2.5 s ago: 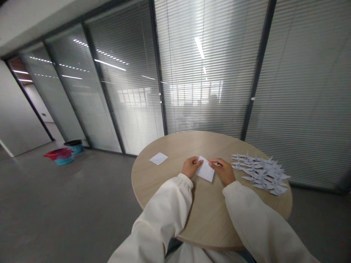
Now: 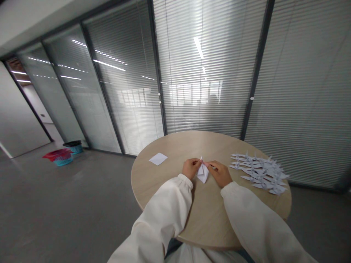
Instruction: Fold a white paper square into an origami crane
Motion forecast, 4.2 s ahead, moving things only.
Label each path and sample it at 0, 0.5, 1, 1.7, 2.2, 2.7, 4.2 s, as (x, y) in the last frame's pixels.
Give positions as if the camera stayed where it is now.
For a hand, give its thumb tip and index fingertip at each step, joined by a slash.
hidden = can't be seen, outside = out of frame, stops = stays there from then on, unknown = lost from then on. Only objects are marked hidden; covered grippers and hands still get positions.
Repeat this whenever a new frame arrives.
partly folded white origami paper: (203, 172) (206, 178) (208, 179) (208, 180) (213, 169) (205, 170) (205, 170)
left hand: (203, 161)/(203, 164) (208, 166)/(208, 169) (209, 168)/(210, 171) (210, 170)/(211, 171) (211, 174)/(209, 161) (203, 162)/(203, 165) (204, 162)/(205, 165)
right hand: (208, 165)/(204, 163) (210, 164)/(208, 164) (210, 165)/(209, 166) (209, 165)/(208, 166) (218, 158)/(217, 159) (210, 163)/(209, 162) (210, 165)/(209, 164)

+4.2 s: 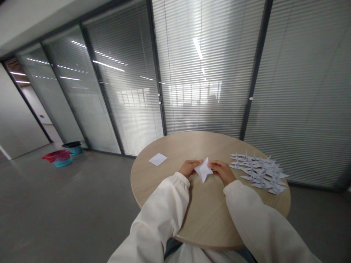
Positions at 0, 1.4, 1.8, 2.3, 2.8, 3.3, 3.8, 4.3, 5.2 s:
partly folded white origami paper: (204, 169) (204, 177) (202, 178) (203, 180) (205, 168) (204, 166) (204, 168) stops
right hand: (209, 165)/(208, 164) (206, 168)/(205, 169) (204, 169)/(203, 171) (204, 171)/(205, 174) (211, 162)/(210, 165) (212, 160)/(211, 160) (208, 164)/(206, 164) (206, 168)/(204, 167) (209, 166)/(208, 167)

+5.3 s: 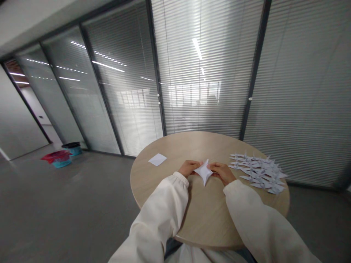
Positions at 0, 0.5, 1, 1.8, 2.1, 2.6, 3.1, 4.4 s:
partly folded white origami paper: (204, 172) (204, 174) (204, 168) (204, 159) (204, 159) (204, 160) (204, 159) (201, 160)
left hand: (203, 164)/(204, 168) (205, 166)/(203, 169) (199, 157)/(205, 162) (200, 159)/(200, 156) (199, 158)/(200, 156) (198, 158)/(198, 155) (198, 158)/(200, 155) (196, 158)/(196, 155)
right hand: (208, 167)/(208, 167) (206, 168)/(206, 169) (210, 164)/(209, 164) (211, 161)/(210, 159) (213, 161)/(211, 159) (214, 160)/(213, 158) (214, 161)/(213, 159) (210, 163)/(209, 161)

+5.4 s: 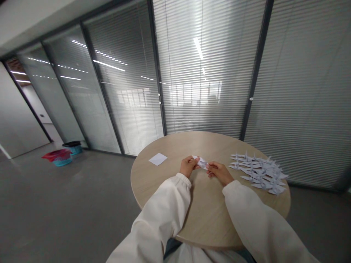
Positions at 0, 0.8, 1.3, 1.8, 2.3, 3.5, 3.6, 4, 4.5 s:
left hand: (201, 159)/(200, 159) (202, 160)/(202, 161) (201, 157)/(198, 154) (200, 158)/(199, 151) (204, 164)/(203, 159) (197, 160)/(198, 159) (197, 160)/(199, 159) (200, 159)/(200, 154) (199, 158)/(199, 157)
right hand: (207, 167)/(206, 167) (207, 167)/(206, 169) (208, 165)/(208, 164) (209, 164)/(209, 162) (213, 162)/(214, 162) (213, 162)/(211, 155) (213, 162)/(211, 157) stops

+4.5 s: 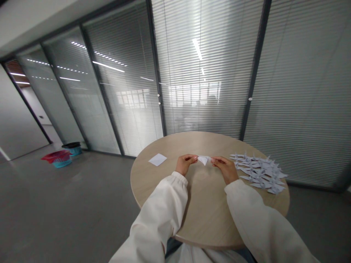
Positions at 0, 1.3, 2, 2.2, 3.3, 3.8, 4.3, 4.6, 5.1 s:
left hand: (198, 158)/(198, 157) (197, 159)/(194, 153) (201, 162)/(195, 155) (202, 164)/(192, 152) (198, 160)/(197, 156) (198, 159)/(197, 157) (195, 158)/(195, 157) (200, 161)/(199, 153) (197, 158)/(198, 154)

